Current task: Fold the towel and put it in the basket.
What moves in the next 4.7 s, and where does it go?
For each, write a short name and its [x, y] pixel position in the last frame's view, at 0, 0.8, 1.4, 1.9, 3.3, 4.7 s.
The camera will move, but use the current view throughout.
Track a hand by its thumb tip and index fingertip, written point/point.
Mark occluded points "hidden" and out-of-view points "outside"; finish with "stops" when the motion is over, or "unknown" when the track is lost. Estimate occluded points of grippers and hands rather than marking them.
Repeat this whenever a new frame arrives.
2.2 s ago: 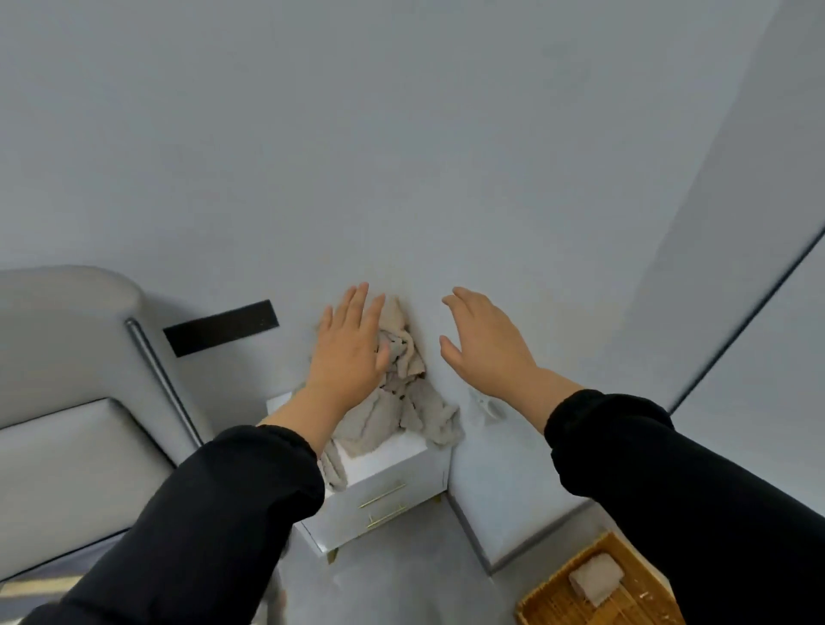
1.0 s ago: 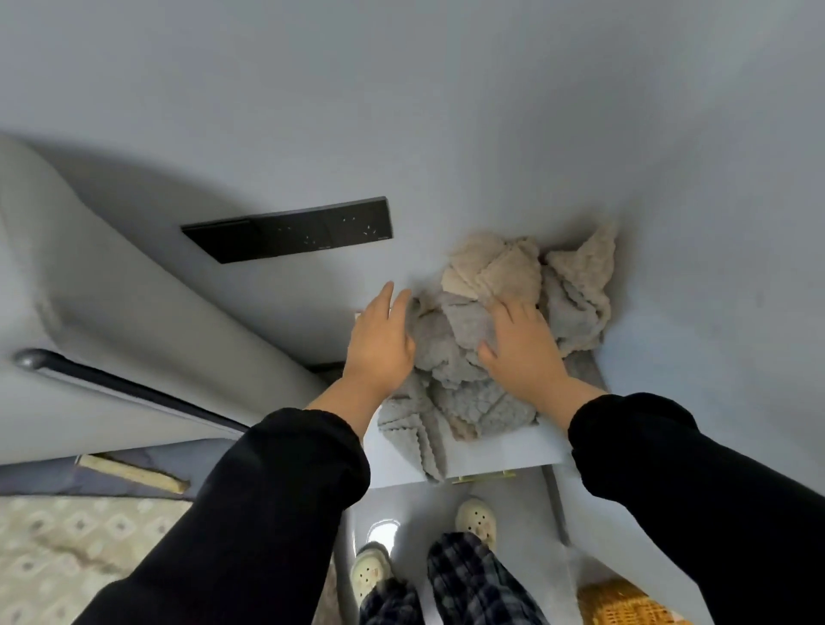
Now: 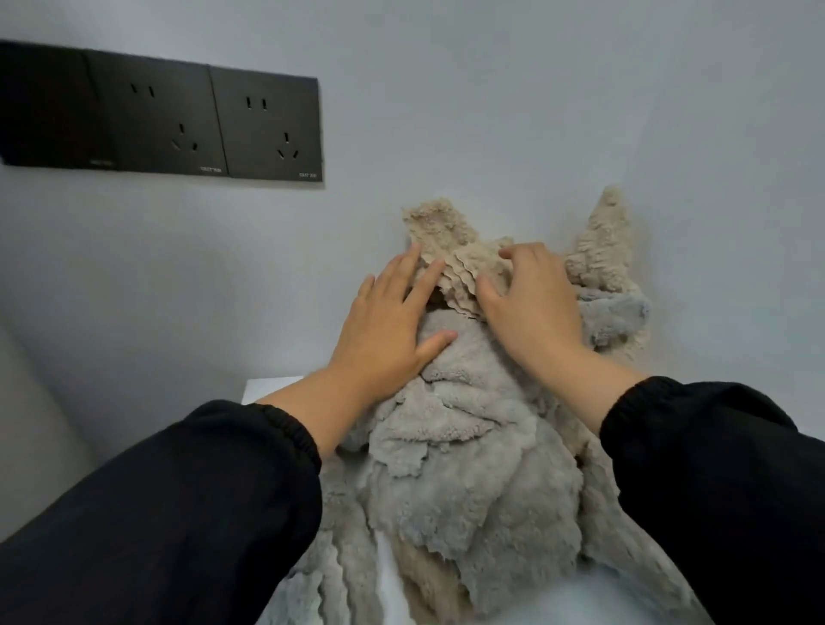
beige textured towel: [462, 251] [602, 154] outside outside outside outside
pile of grey towels: [470, 457] [470, 457] [470, 457] [470, 457] [508, 360] [518, 431]
left hand: [455, 326]/[438, 254] [589, 147]/[512, 44] outside outside [300, 486]/[324, 475] outside
right hand: [485, 263]/[500, 247] outside unknown

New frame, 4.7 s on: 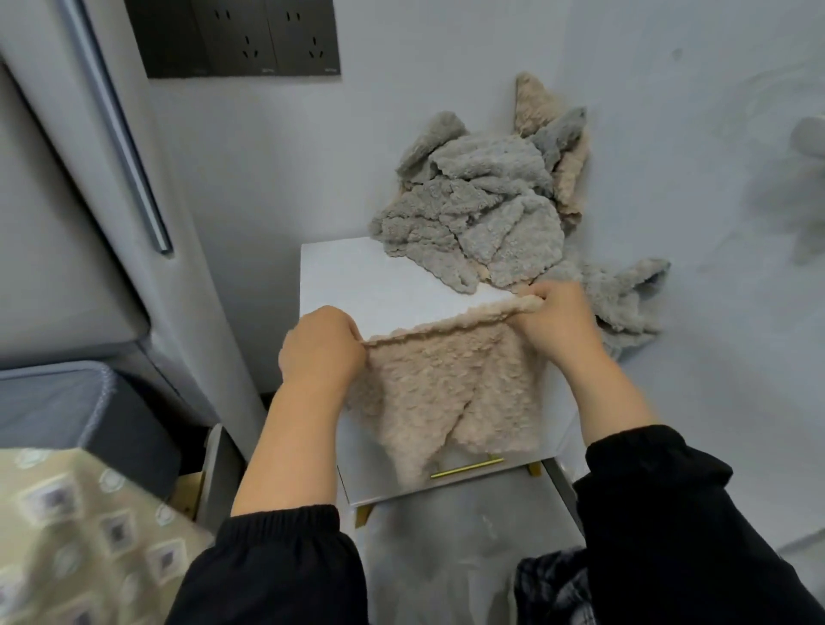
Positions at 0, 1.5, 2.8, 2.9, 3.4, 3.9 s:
beige textured towel: [445, 387] [441, 342] [417, 338] [418, 337] [428, 333] [457, 345]
left hand: [349, 349]/[359, 352] [369, 341]/[370, 344] [330, 355]/[345, 361] [327, 349]/[322, 365] [431, 358]/[440, 328] [421, 297]/[411, 280]
right hand: [508, 315]/[507, 309] [548, 315]/[536, 295] [512, 337]/[497, 336] [521, 339]/[498, 340] [534, 320]/[545, 356] [520, 295]/[524, 284]

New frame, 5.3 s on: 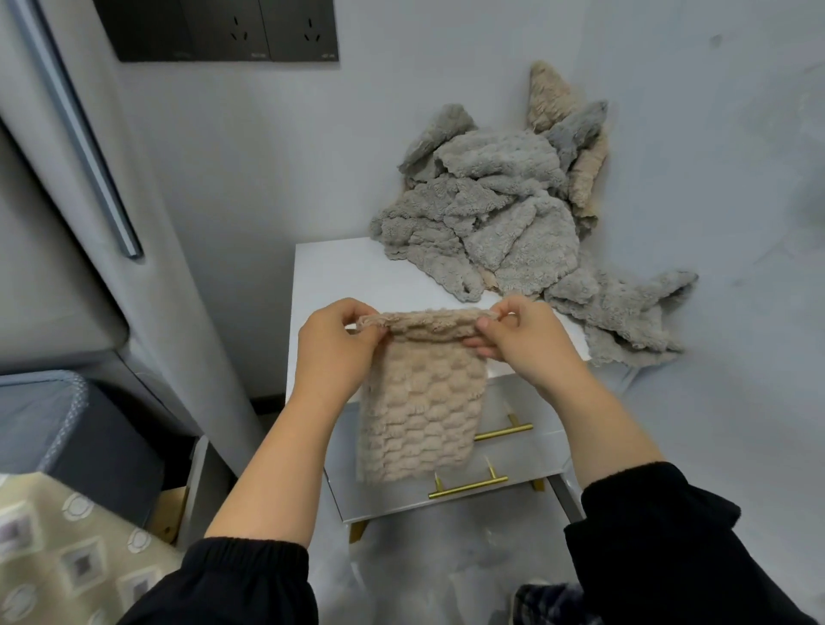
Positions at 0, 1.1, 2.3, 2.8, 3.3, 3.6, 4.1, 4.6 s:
beige textured towel: [423, 389] [432, 392] [429, 381] [433, 367] stops
left hand: [379, 323]/[382, 323] [388, 340]/[389, 365] [367, 337]/[377, 331] [384, 334]/[387, 325] [367, 348]/[380, 331] [380, 323]/[379, 350] [389, 346]/[379, 324] [392, 353]/[376, 356]
right hand: [480, 318]/[489, 322] [472, 336]/[476, 353] [468, 334]/[463, 326] [465, 323]/[461, 307] [466, 342]/[463, 329] [460, 328]/[462, 340] [462, 348]/[470, 307] [472, 353]/[470, 338]

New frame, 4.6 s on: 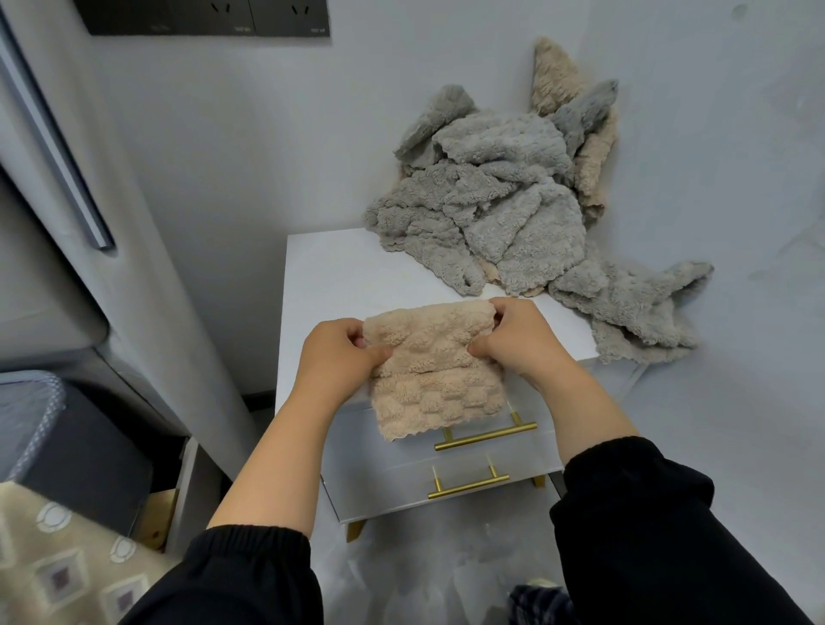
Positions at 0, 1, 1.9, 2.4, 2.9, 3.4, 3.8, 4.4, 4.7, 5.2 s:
beige textured towel: [434, 365] [426, 348] [426, 359] [466, 327] [630, 312] outside outside outside outside outside
left hand: [389, 351]/[372, 355] [369, 333]/[374, 354] [409, 368]/[397, 339] [457, 337]/[441, 328] [672, 332]/[669, 310] outside outside outside outside outside
right hand: [474, 351]/[472, 335] [456, 365]/[464, 338] [453, 388]/[447, 333] [498, 293]/[492, 309] [734, 274]/[758, 307] outside outside outside outside outside

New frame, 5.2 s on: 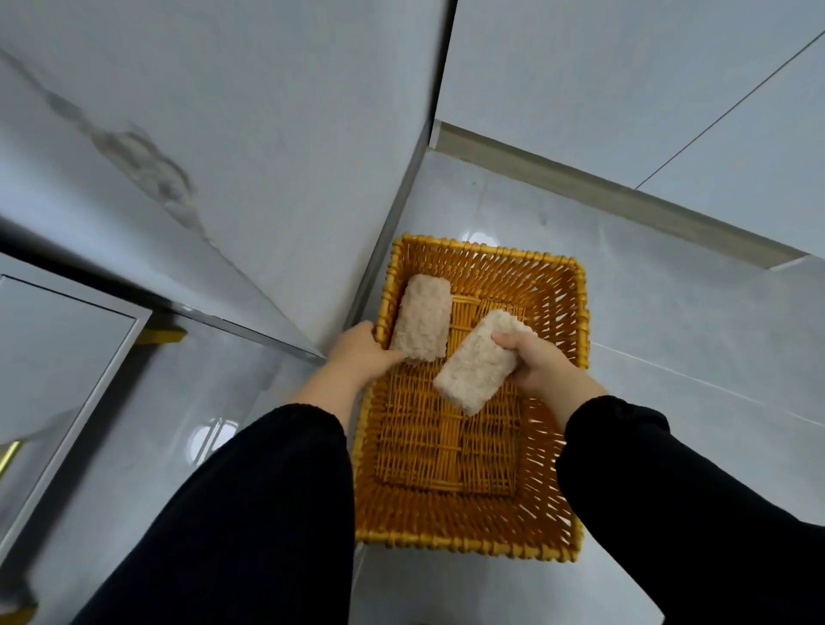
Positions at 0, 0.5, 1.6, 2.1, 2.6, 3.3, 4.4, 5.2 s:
beige textured towel: [481, 361] [489, 357] [475, 336] [473, 332] [473, 332] [473, 332] hidden hidden
wicker basket: [469, 399] [469, 415] [470, 416] [473, 414] [476, 418] [190, 469] stops
left hand: [411, 351]/[385, 345] [381, 356]/[382, 356] [380, 356]/[383, 352] [382, 357]/[382, 351] [405, 344]/[396, 328] [179, 429]/[196, 351] unknown
right hand: [486, 341]/[496, 337] [491, 333]/[505, 327] [457, 347]/[475, 320] [420, 355]/[405, 315] [439, 352]/[443, 304] [347, 421]/[324, 370] unknown

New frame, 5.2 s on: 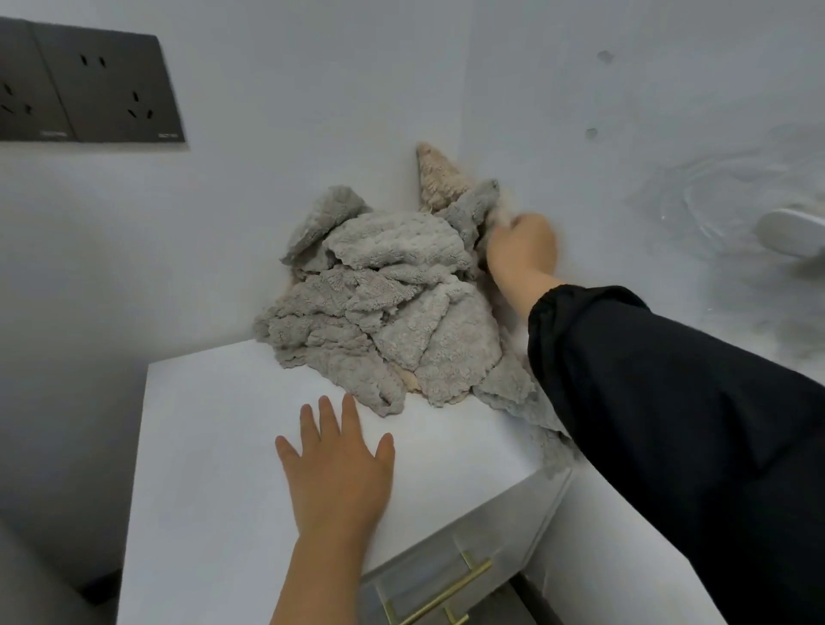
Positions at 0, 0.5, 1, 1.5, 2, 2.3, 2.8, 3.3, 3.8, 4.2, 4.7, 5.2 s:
beige textured towel: [464, 200] [475, 149] [399, 290] [412, 438] [383, 434] [388, 434] [411, 513] [369, 530] [370, 453] [391, 460] [384, 464] [383, 451]
left hand: [380, 428]/[340, 387] [373, 433]/[347, 398] [390, 430]/[318, 373] [370, 500]/[372, 497] [365, 535]/[321, 459] [369, 524]/[347, 490] [331, 534]/[310, 524] [145, 512]/[188, 508] [178, 407]/[199, 380] [257, 473]/[267, 478] [281, 594]/[299, 584] [389, 616]/[363, 494]
right hand: [505, 223]/[504, 240] [552, 91]/[551, 96] [477, 227]/[488, 258] [548, 381]/[572, 413] [435, 462]/[433, 435] [457, 466]/[453, 479] [527, 369]/[538, 407] [489, 394]/[489, 401] [456, 351]/[445, 341] [485, 377]/[486, 396] [522, 423]/[498, 410] [479, 429]/[499, 403]

